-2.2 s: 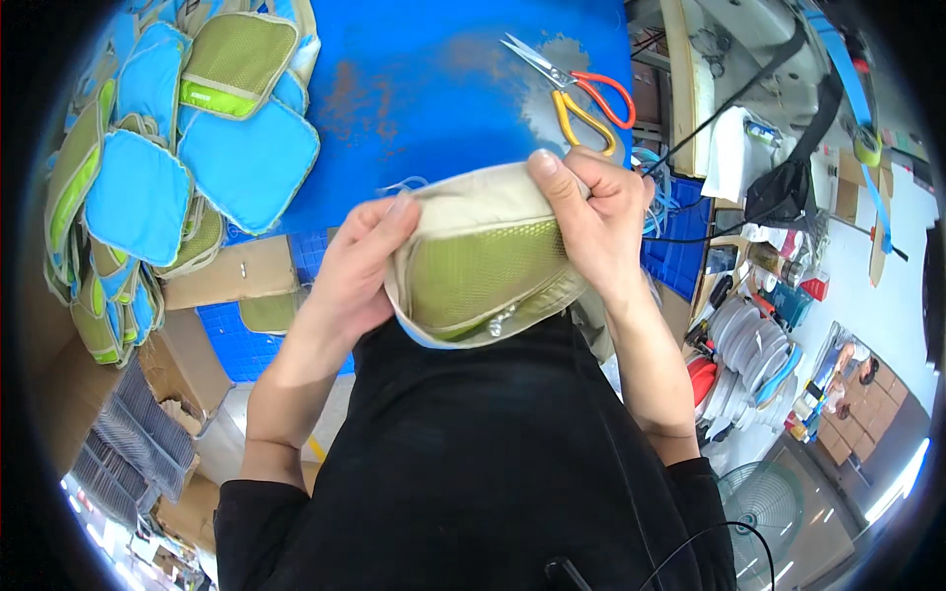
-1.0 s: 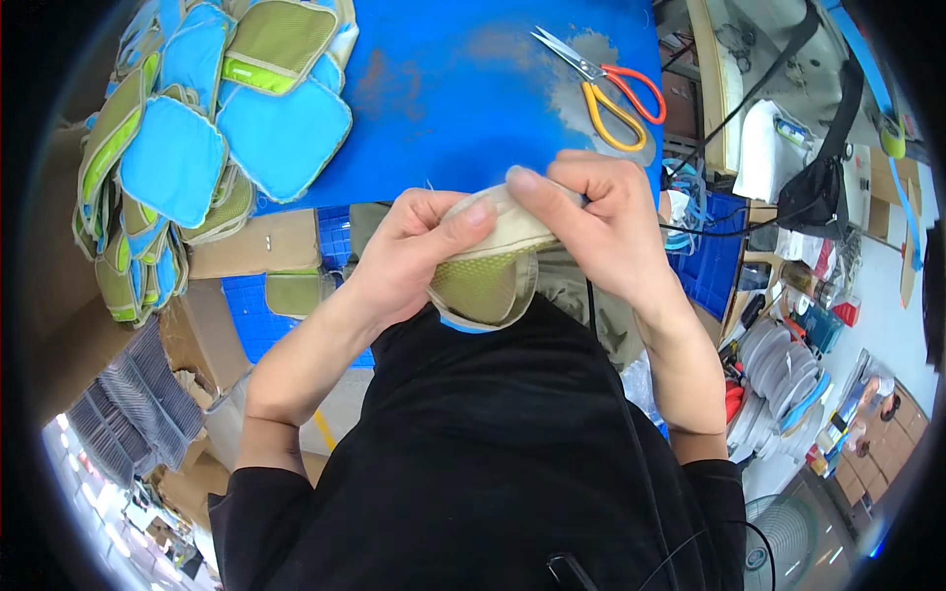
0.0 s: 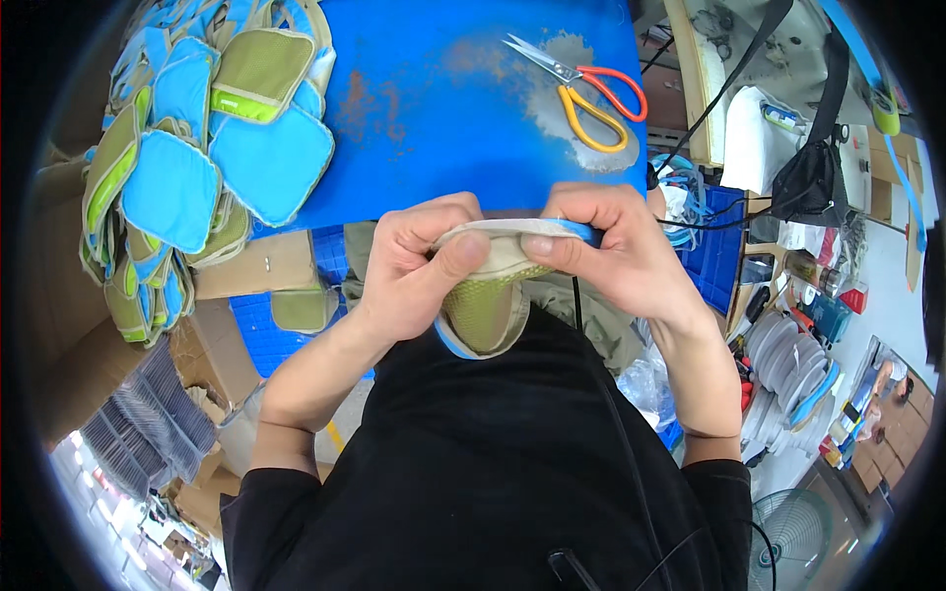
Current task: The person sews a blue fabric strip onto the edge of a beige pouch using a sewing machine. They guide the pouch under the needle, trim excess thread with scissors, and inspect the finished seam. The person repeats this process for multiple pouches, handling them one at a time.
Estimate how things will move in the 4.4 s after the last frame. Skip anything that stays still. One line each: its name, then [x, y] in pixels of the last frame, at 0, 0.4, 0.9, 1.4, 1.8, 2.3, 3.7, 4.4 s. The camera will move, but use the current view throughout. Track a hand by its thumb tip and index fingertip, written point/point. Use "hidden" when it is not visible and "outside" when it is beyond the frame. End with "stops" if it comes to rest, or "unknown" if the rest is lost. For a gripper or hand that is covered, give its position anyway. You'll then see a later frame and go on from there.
beige pouch with green mesh front: [492, 284] [493, 283] [499, 249] [501, 246] [503, 243] [489, 175] [561, 233] [509, 234]
left hand: [486, 240]/[478, 270] [491, 252]/[463, 271] [442, 179]/[471, 214] [453, 143]/[466, 190] [446, 126]/[462, 153] [429, 84]/[438, 72] [504, 303]/[535, 257] [514, 205]/[513, 207]
right hand: [523, 247]/[550, 252] [547, 251]/[573, 252] [565, 221]/[574, 238] [539, 189]/[540, 228] [552, 172]/[530, 210] [578, 175]/[531, 153] [653, 157]/[640, 185] [554, 147]/[557, 187]

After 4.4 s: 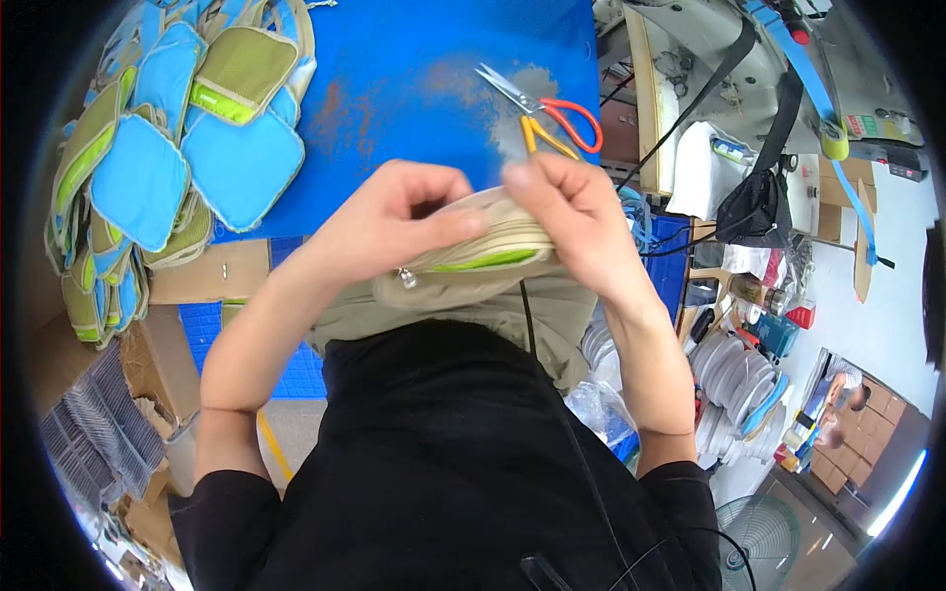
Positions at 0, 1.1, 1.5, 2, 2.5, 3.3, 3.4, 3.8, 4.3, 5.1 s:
beige pouch with green mesh front: [470, 251] [513, 246] [524, 242] [516, 243] [482, 219] [415, 213] [428, 220] [434, 159] outside outside
left hand: [477, 223]/[473, 227] [406, 228]/[457, 226] [400, 226]/[457, 242] [388, 255]/[449, 246] [337, 193]/[387, 173] [319, 188]/[350, 156] [328, 196]/[338, 156] [343, 105]/[349, 92] [336, 89]/[332, 68] unknown
right hand: [518, 171]/[516, 209] [614, 177]/[578, 173] [632, 173]/[605, 182] [614, 174]/[590, 188] [612, 178]/[565, 164] [543, 218]/[537, 189] [553, 210]/[555, 180] [540, 186]/[554, 156] [538, 209]/[550, 180] [546, 218]/[554, 199]

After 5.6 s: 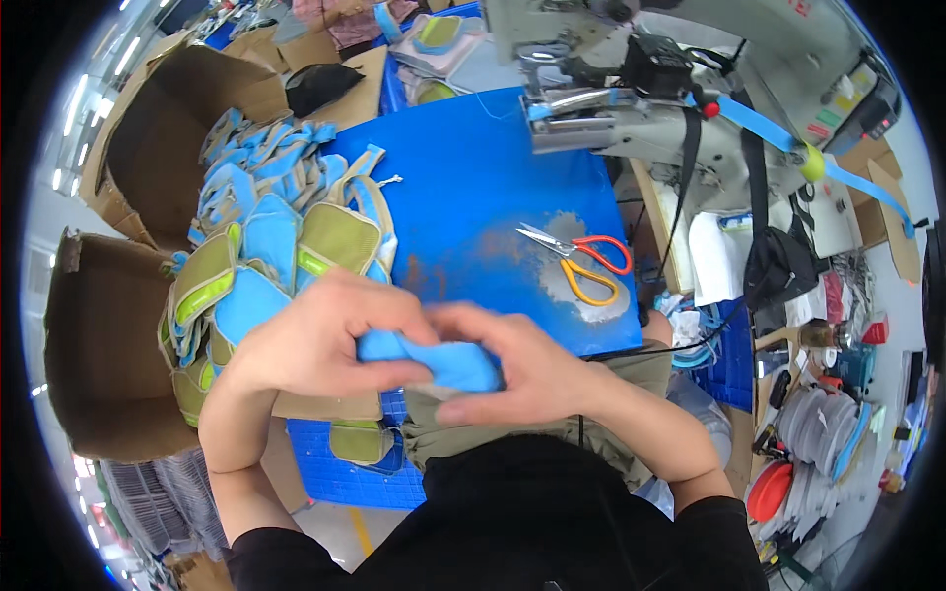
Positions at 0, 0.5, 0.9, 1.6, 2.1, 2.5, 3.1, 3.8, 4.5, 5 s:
blue and beige fabric strip loop: [436, 366] [478, 315] [457, 310] [438, 319] [442, 315] [466, 329] [473, 333] [469, 331] [478, 350] [496, 372]
green mesh panel with lime band: [338, 242] [338, 242] [338, 242] [338, 242] [338, 242] [338, 242] [338, 242] [338, 242] [353, 247] [360, 195]
left hand: [409, 367]/[411, 342] [433, 250]/[474, 227] [385, 255]/[408, 205] [343, 203]/[383, 179] [341, 226]/[398, 197] [457, 320]/[486, 303] [477, 342]/[462, 280] [489, 344]/[466, 286] [333, 227]/[341, 211] [340, 177]/[341, 169]
right hand: [451, 409]/[436, 323] [477, 369]/[483, 324] [488, 364]/[501, 309] [498, 418]/[505, 405] [509, 391]/[521, 381] [491, 378]/[502, 372] [499, 364]/[502, 358] [506, 357]/[509, 356] [524, 400]/[511, 393] [539, 417]/[513, 407]

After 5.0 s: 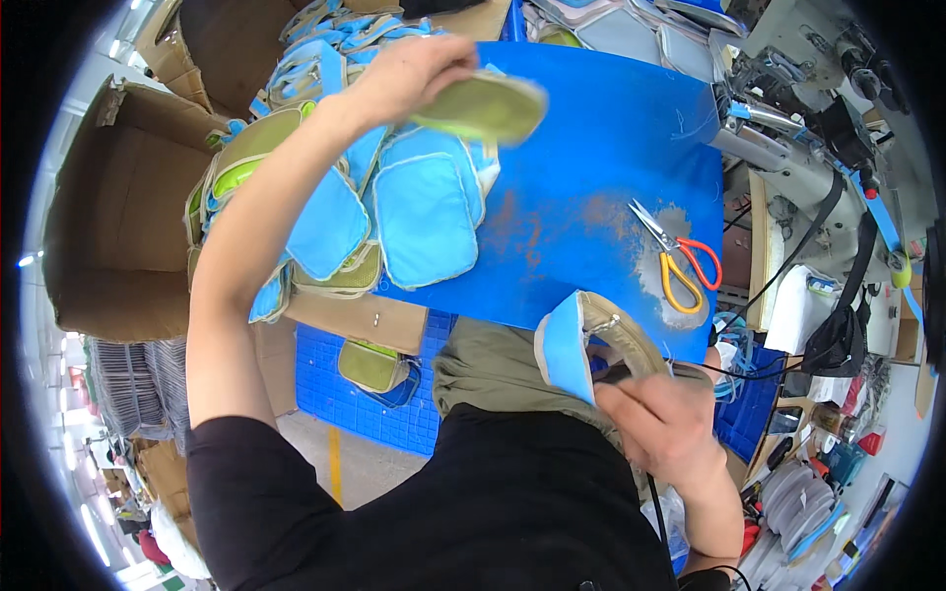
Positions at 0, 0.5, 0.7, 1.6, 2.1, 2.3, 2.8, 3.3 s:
blue and beige fabric strip loop: [594, 350] [577, 330] [598, 338] [599, 329] [610, 326] [612, 322] [609, 329] [596, 356]
green mesh panel with lime band: [480, 108] [562, 260] [603, 243] [649, 304] [659, 310] [660, 311] [655, 314] [646, 341]
left hand: [463, 81]/[466, 73] [570, 309]/[563, 298] [595, 299]/[610, 283] [591, 299]/[591, 288] [589, 287]/[583, 284] [589, 286]/[578, 281] [573, 287]/[563, 286] [564, 307]/[551, 309]
right hand: [621, 410]/[605, 394] [621, 325]/[623, 311] [633, 330]/[639, 320] [636, 340]/[643, 335] [647, 343]/[655, 333] [652, 341]/[664, 339] [653, 340]/[676, 354] [646, 367]/[664, 342]

